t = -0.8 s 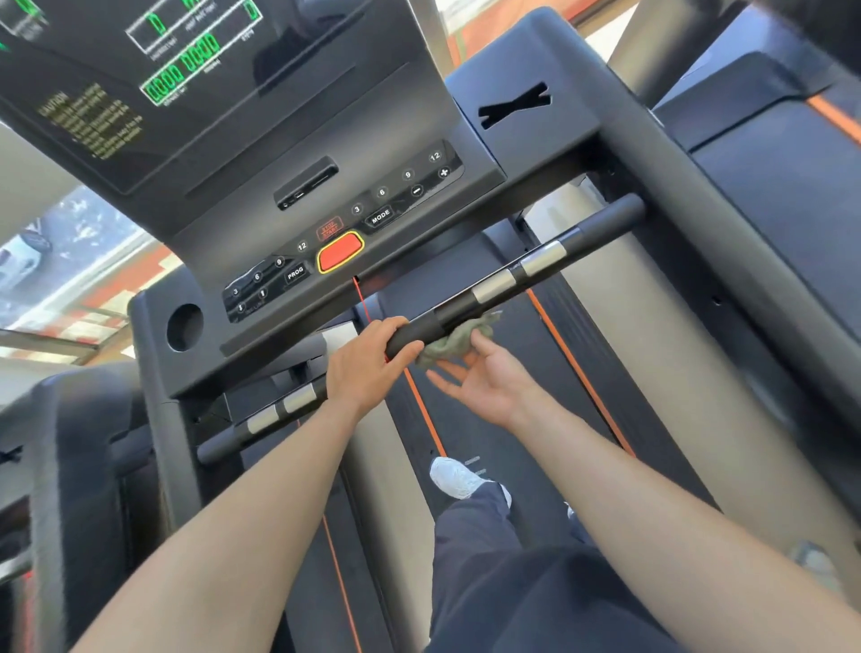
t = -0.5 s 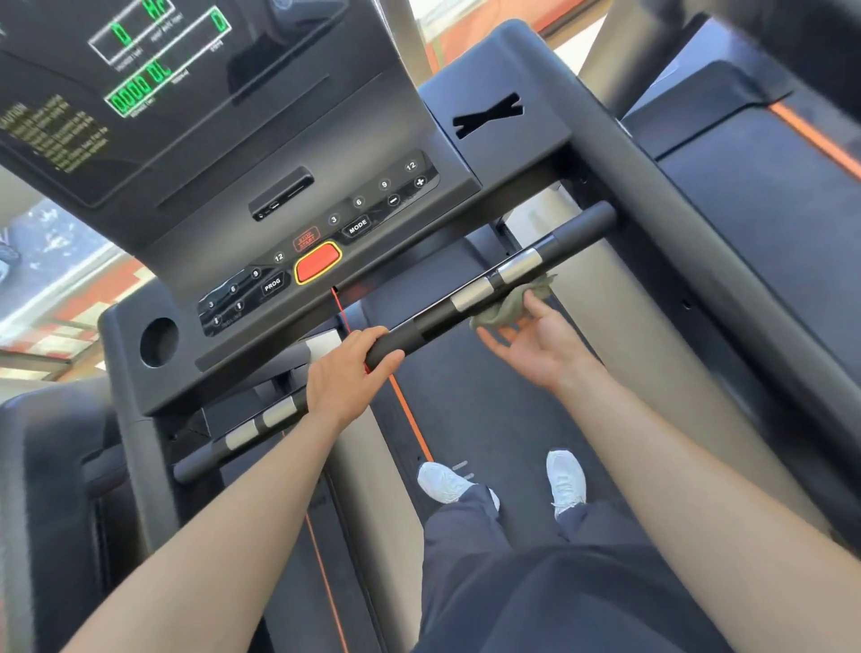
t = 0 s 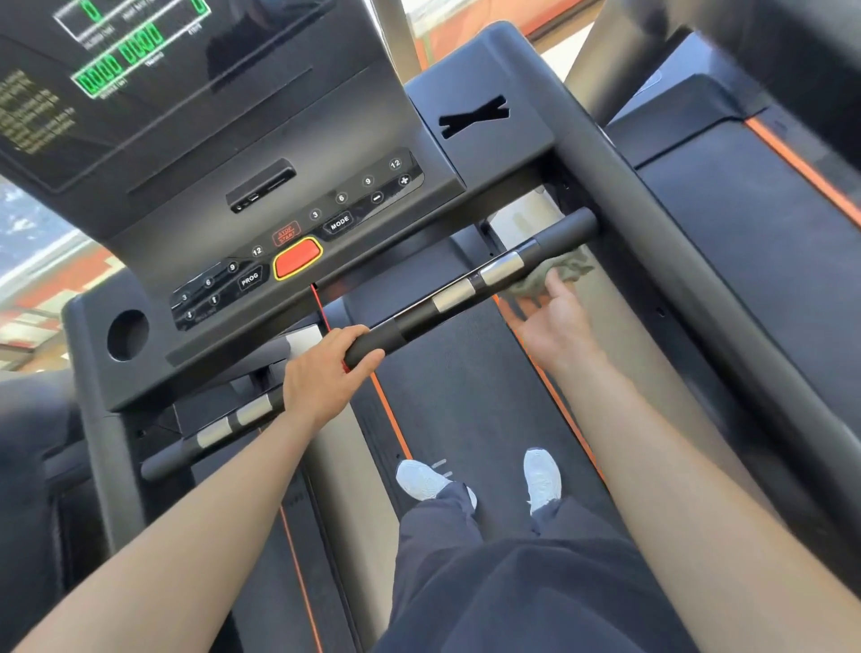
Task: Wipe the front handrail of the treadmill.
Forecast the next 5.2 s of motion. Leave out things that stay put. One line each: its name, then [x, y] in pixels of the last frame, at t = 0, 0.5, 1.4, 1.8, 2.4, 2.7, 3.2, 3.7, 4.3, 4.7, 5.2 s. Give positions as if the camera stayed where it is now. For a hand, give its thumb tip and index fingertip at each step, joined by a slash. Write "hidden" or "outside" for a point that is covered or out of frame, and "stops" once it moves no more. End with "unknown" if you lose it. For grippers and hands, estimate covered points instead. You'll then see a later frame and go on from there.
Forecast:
green cleaning cloth: [552, 276] [420, 355] [416, 309] [474, 278] [360, 357] [418, 372] [295, 463] [255, 567] outside outside outside
left hand: [375, 348]/[365, 334] [375, 347]/[366, 331] [376, 347]/[368, 329] [376, 350]/[367, 336] [334, 430]/[305, 382] [335, 428]/[303, 378] [273, 508]/[274, 470] [249, 595]/[239, 612] outside outside outside
right hand: [549, 271]/[535, 259] [428, 346]/[415, 345] [431, 339]/[409, 317] [496, 290]/[479, 276] [383, 370]/[362, 364] [419, 367]/[410, 364] [302, 463]/[286, 458] [287, 528]/[270, 532] outside outside outside

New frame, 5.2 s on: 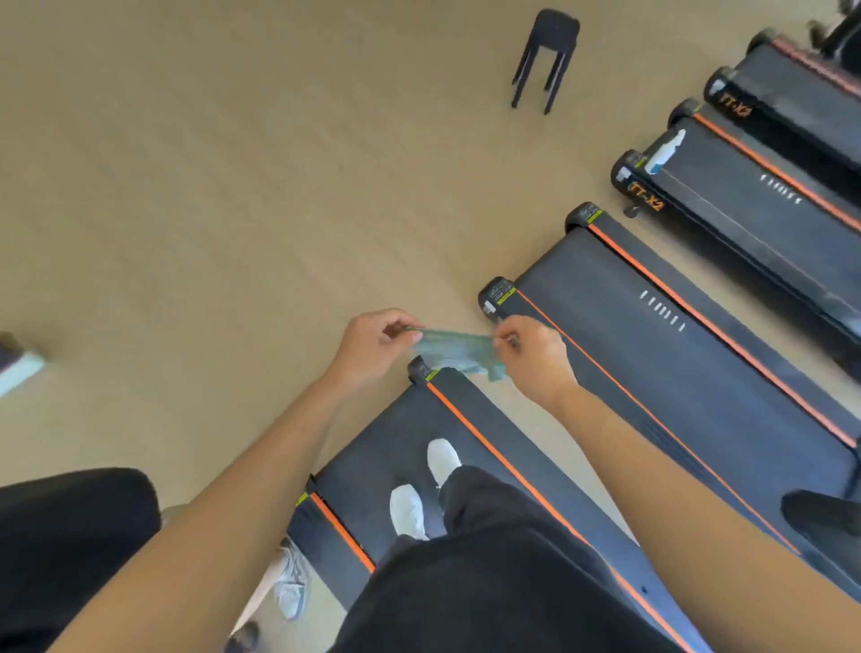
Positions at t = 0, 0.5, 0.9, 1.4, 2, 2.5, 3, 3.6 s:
green cleaning cloth: [459, 353] [346, 232] [304, 199] [348, 146] [482, 83] [578, 56] [671, 52] [731, 92]
left hand: [415, 337]/[421, 333] [313, 222]/[315, 214] [283, 187]/[285, 183] [336, 128]/[339, 122] [475, 66]/[477, 66] [571, 43]/[572, 44] [665, 40]/[666, 41] [722, 80]/[721, 83]
right hand: [503, 342]/[494, 343] [388, 225]/[374, 217] [345, 193]/[335, 188] [383, 157]/[382, 158] [505, 99]/[502, 99] [596, 70]/[594, 70] [682, 66]/[681, 62] [725, 101]/[723, 102]

